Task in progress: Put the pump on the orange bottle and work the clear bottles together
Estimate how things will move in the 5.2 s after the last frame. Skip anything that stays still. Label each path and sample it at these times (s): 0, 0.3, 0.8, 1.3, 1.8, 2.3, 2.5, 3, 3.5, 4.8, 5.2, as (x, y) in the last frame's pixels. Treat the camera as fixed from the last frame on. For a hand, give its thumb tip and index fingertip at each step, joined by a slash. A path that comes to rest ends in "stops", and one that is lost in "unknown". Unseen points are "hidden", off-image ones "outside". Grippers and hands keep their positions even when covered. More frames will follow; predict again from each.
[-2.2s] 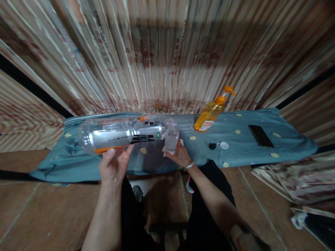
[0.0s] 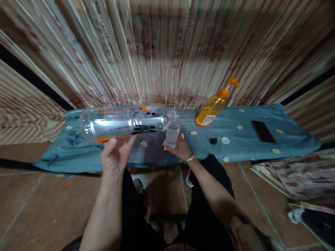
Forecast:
left hand: (118, 137)/(113, 130) (118, 137)/(116, 131) (117, 138)/(113, 137) (117, 138)/(113, 136) (117, 138)/(114, 136) (117, 137)/(115, 135) (118, 137)/(115, 134) (117, 138)/(114, 134) (117, 137)/(113, 129) (117, 139)/(113, 138) (118, 139)/(114, 137)

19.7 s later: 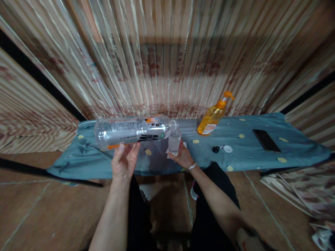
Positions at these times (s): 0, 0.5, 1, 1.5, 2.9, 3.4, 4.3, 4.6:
left hand: (124, 144)/(124, 143) (131, 146)/(125, 143) (132, 144)/(126, 140) stops

